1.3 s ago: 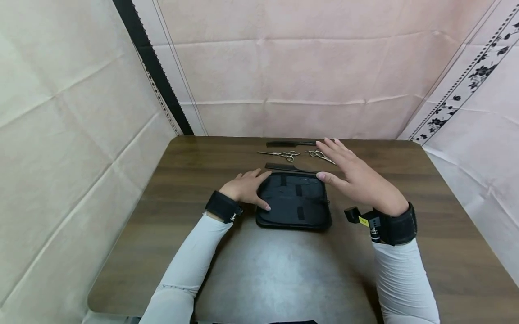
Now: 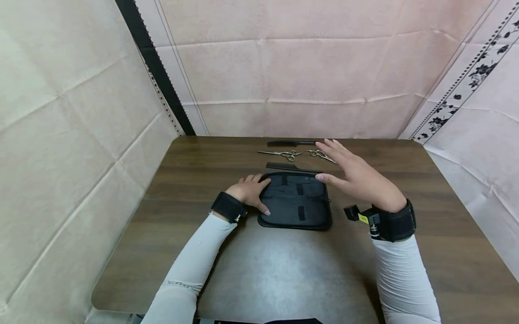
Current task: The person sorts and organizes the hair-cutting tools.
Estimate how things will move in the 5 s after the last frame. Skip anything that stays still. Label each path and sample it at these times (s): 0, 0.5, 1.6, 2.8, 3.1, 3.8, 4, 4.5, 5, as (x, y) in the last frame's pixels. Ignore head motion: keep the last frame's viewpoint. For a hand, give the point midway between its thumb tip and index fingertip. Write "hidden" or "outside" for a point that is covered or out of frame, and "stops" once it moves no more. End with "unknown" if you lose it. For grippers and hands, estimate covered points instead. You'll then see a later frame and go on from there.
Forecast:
right hand: (315, 160) (308, 153) (296, 153) (299, 144) (298, 144) (301, 146) stops

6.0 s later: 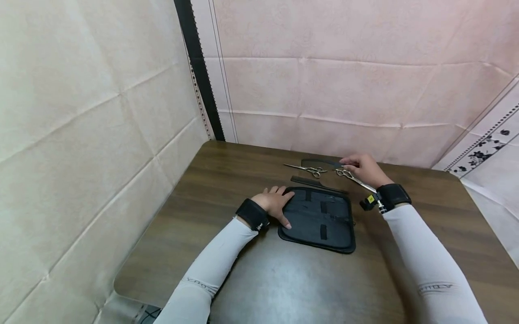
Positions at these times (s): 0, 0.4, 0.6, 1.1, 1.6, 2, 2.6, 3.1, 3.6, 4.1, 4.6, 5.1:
black handled comb: (332, 165) (336, 173) (340, 176) (347, 189) (352, 205) (357, 211) (364, 222) (365, 229) (366, 233) (365, 235) stops
right hand: (341, 165) (345, 175) (349, 179) (354, 191) (361, 205) (373, 213) (379, 222) (380, 229) (381, 234) (378, 236) (376, 236) (373, 238)

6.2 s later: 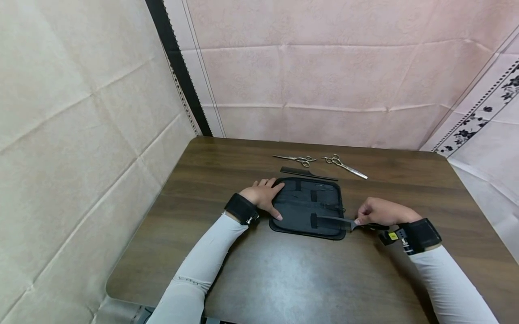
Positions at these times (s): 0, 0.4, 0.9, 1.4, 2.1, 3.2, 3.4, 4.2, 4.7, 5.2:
right hand: (359, 224) (358, 225) (357, 224) (356, 224) (356, 224) (354, 224) (354, 224) (350, 224) stops

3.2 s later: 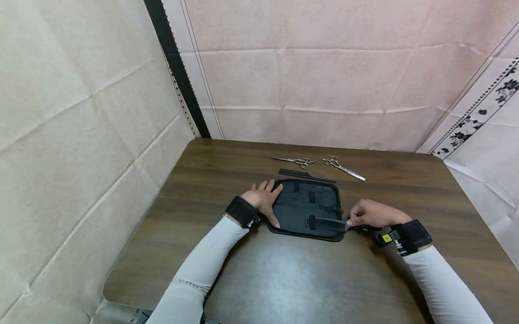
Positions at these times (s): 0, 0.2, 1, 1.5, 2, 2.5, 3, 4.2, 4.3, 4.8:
black handled comb: (341, 225) (340, 225) (337, 225) (337, 225) (336, 225) (335, 225) (334, 225) (331, 225) stops
right hand: (352, 225) (351, 225) (348, 225) (347, 224) (347, 224) (345, 224) (344, 224) (342, 224) stops

